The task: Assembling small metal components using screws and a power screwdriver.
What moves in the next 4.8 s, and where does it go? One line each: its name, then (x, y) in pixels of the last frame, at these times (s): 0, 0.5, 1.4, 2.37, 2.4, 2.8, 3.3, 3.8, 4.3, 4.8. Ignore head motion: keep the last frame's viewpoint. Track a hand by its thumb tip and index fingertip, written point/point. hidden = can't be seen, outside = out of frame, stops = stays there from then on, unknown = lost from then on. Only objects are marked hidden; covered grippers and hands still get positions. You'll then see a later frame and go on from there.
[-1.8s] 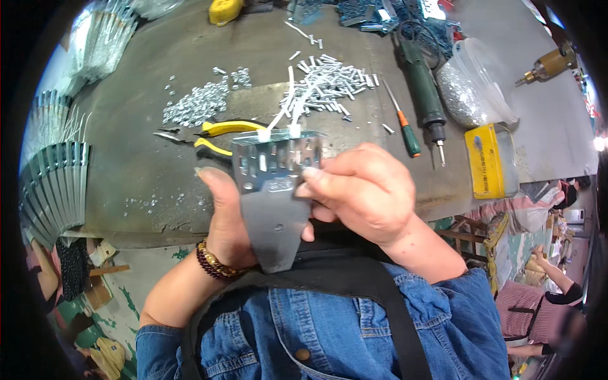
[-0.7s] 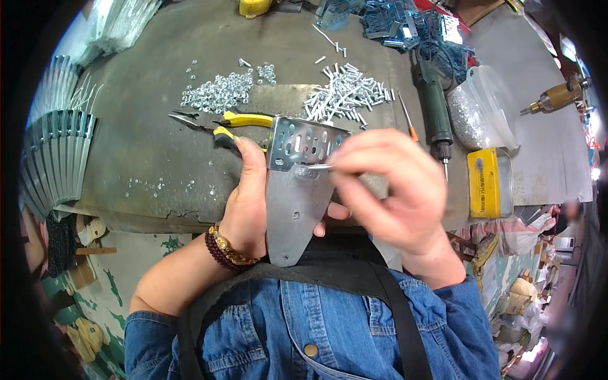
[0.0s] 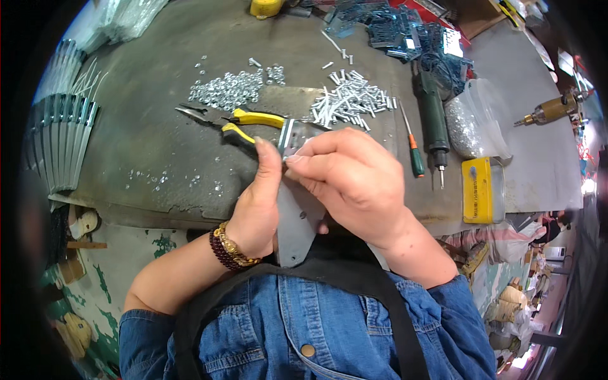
grey metal bracket assembly with white wires: (296, 199) (327, 186) (301, 183) (312, 183) stops
dark green power screwdriver: (432, 114) (439, 109) (428, 172) (425, 176) (425, 174) (420, 165) (419, 164) (419, 167) (421, 164) (426, 168)
left hand: (253, 138)/(327, 168) (346, 216)/(326, 148) (316, 174)/(295, 120) (334, 189)/(296, 123) (332, 190)/(294, 125) (268, 82)/(262, 74) (289, 125)/(283, 121) (299, 162)/(296, 157) (301, 165)/(298, 151) (301, 168)/(295, 160)
right hand: (301, 177)/(300, 160) (442, 127)/(450, 110) (473, 173)/(463, 136) (461, 186)/(457, 149) (462, 187)/(458, 149) (459, 173)/(452, 136) (459, 172)/(447, 136) (458, 176)/(449, 145) (458, 172)/(449, 136) (443, 175)/(440, 144)

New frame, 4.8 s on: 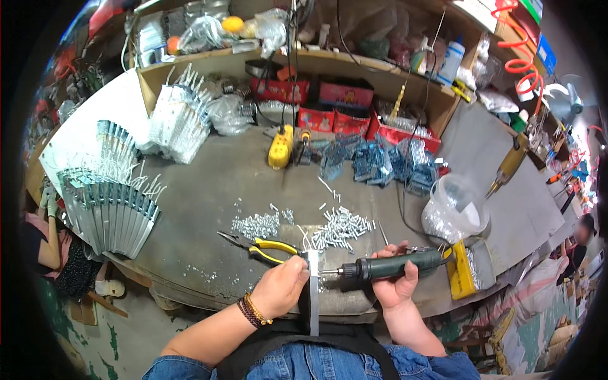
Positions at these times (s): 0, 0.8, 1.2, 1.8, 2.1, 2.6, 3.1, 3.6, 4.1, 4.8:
yellow and black needle-nose pliers: (260, 249) (260, 249) (260, 249) (260, 249) (268, 249) (265, 245) (265, 245) (213, 228) (280, 215) (221, 215)
left hand: (306, 275)/(302, 270) (305, 270)/(301, 269) (304, 274)/(302, 269) (301, 280)/(301, 269) (271, 267)/(270, 252) (308, 286)/(298, 244) (296, 276)/(290, 240) (184, 207)/(199, 221) (312, 221)/(303, 184) (250, 222)/(254, 205)
right hand: (409, 266)/(407, 244) (411, 264)/(406, 242) (413, 264)/(409, 239) (414, 267)/(409, 241) (415, 265)/(408, 239) (413, 265)/(408, 240) (415, 265)/(410, 239) (414, 264)/(408, 238) (413, 266)/(408, 239) (414, 284)/(416, 243)

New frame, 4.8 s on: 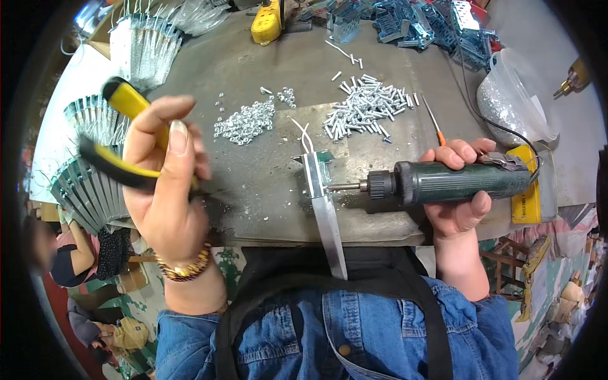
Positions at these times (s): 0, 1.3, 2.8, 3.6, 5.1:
dark green power screwdriver: (447, 181) (444, 179) (435, 173) stops
yellow and black needle-nose pliers: (138, 147) (174, 185) stops
left hand: (183, 137)/(190, 106) (332, 235)/(296, 152) (260, 130)/(259, 130) (305, 193)/(302, 191) (300, 194)/(307, 184)
right hand: (481, 213)/(485, 140) (470, 183)/(472, 146) (464, 167)/(459, 133) (470, 167)/(466, 137) (467, 171)/(465, 136)

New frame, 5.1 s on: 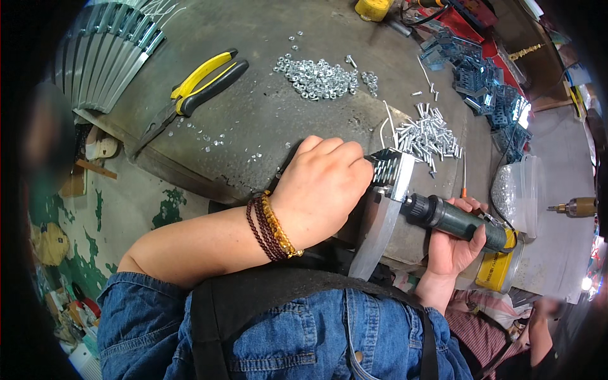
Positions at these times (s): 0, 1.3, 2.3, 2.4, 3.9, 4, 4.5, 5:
dark green power screwdriver: (456, 222) (456, 221) (458, 221) (458, 221) (453, 216) (455, 219) (454, 221) (548, 235)
yellow and black needle-nose pliers: (190, 96) (190, 96) (190, 96) (190, 96) (359, 87) (383, 93) (352, 96) (206, 44)
left hand: (345, 183)/(361, 178) (348, 189)/(349, 185) (349, 182)/(355, 178) (347, 183)/(354, 179) (417, 104)/(411, 76) (433, 130)/(418, 72) (413, 123)/(429, 76) (275, 40)/(285, 20)
right hand: (483, 233)/(487, 206) (482, 231)/(487, 202) (483, 231)/(487, 203) (483, 231)/(487, 204) (482, 226)/(485, 200) (482, 226)/(485, 201) (481, 234)/(491, 203) (528, 275)/(546, 215)

